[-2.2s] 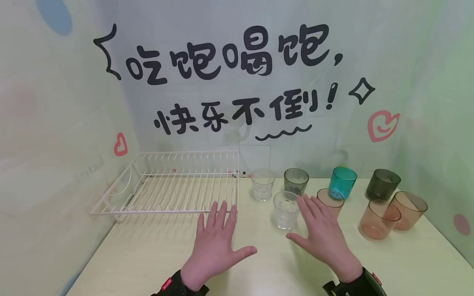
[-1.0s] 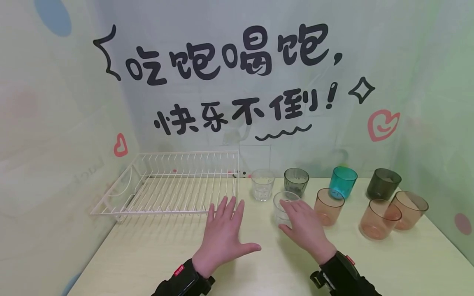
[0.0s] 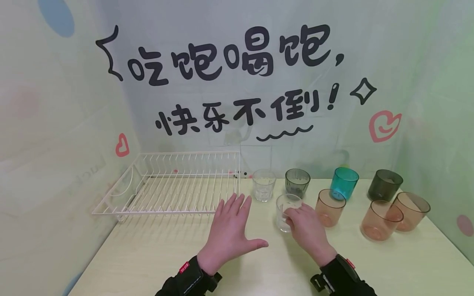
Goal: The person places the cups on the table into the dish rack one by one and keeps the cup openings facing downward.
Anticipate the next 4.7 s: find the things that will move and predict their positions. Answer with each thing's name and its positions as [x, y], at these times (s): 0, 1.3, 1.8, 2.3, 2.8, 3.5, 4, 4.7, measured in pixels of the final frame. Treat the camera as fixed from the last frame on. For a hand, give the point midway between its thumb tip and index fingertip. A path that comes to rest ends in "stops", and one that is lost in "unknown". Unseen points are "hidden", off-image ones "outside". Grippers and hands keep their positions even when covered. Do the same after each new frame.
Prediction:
clear faceted glass cup: [288, 212] [288, 201] [290, 192] [289, 187] [287, 186] [285, 186] [282, 187] [280, 187]
left hand: [254, 217] [253, 206] [252, 198] [254, 192] [257, 188] [262, 187] stops
right hand: [281, 216] [289, 206] [293, 198] [293, 194] [293, 193] [291, 192] stops

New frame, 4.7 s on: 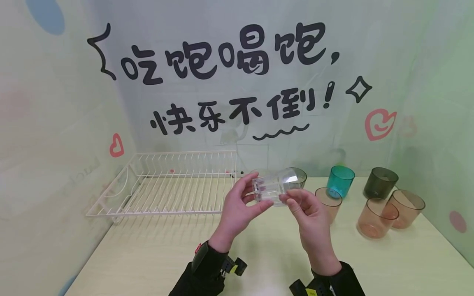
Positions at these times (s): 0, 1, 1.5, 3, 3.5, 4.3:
clear faceted glass cup: [276, 187] [271, 189] [259, 187] [220, 179] [209, 175] [187, 169]
left hand: [260, 186] [256, 186] [244, 184] [211, 174] [200, 169] [184, 163]
right hand: [284, 194] [282, 193] [286, 196] [295, 212] [297, 217] [301, 227]

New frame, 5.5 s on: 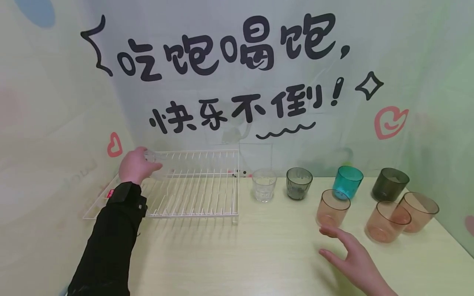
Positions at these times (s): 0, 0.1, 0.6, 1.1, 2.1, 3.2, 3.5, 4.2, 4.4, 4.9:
clear faceted glass cup: [157, 164] [156, 165] [145, 164] [142, 167] hidden hidden hidden hidden hidden [143, 171]
left hand: [154, 157] [152, 157] [145, 156] [142, 161] [151, 164] [146, 165] [150, 162] [164, 158] [168, 159] [176, 164]
right hand: [314, 235] [314, 234] [318, 233] [321, 234] [326, 233] [328, 227] [329, 224] [332, 219] [333, 218] [333, 215]

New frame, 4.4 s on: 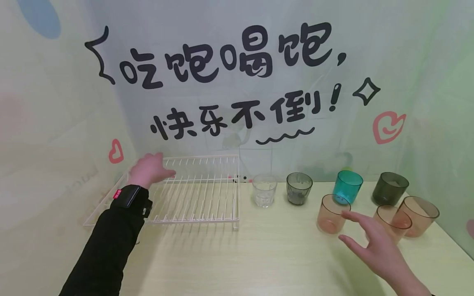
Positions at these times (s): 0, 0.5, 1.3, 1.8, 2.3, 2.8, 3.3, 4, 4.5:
left hand: [169, 164] [177, 169] [190, 179] [201, 184] [212, 189] [221, 193] [228, 198] [233, 202] [237, 205]
right hand: [333, 222] [334, 219] [327, 212] [325, 210] [325, 209] [323, 210] [320, 210] [319, 213] [325, 215]

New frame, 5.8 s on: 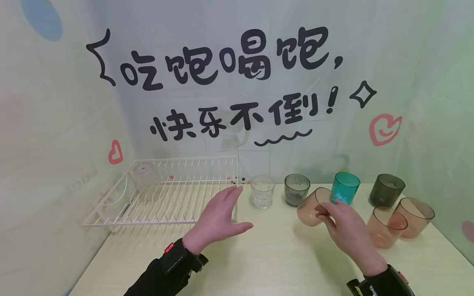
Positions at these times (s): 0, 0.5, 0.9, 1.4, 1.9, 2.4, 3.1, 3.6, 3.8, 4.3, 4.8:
translucent pink cup: [315, 207] [311, 204] [309, 199] [305, 195] [301, 191] [296, 189] [290, 190] [287, 190] [285, 191] stops
left hand: [243, 203] [248, 201] [250, 200] [252, 200] [256, 198] [259, 195] [262, 193] [266, 191] stops
right hand: [311, 211] [308, 209] [306, 207] [303, 203] [303, 201] [301, 201] [297, 200] stops

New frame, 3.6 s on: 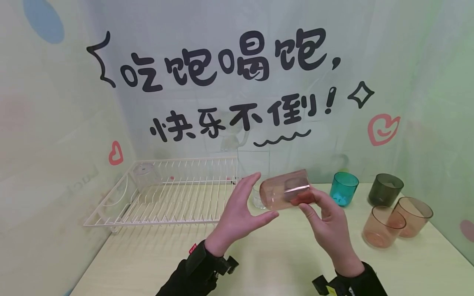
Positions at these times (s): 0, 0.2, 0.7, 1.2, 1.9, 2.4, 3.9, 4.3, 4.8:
translucent pink cup: [285, 190] [284, 191] [282, 191] [281, 192] [280, 192] [280, 193] [270, 193] [264, 192] [257, 192]
left hand: [264, 191] [266, 190] [268, 190] [268, 191] [268, 191] [268, 192] [257, 191] [251, 190] [245, 190]
right hand: [294, 199] [294, 199] [293, 199] [292, 200] [292, 200] [293, 198] [302, 201] stops

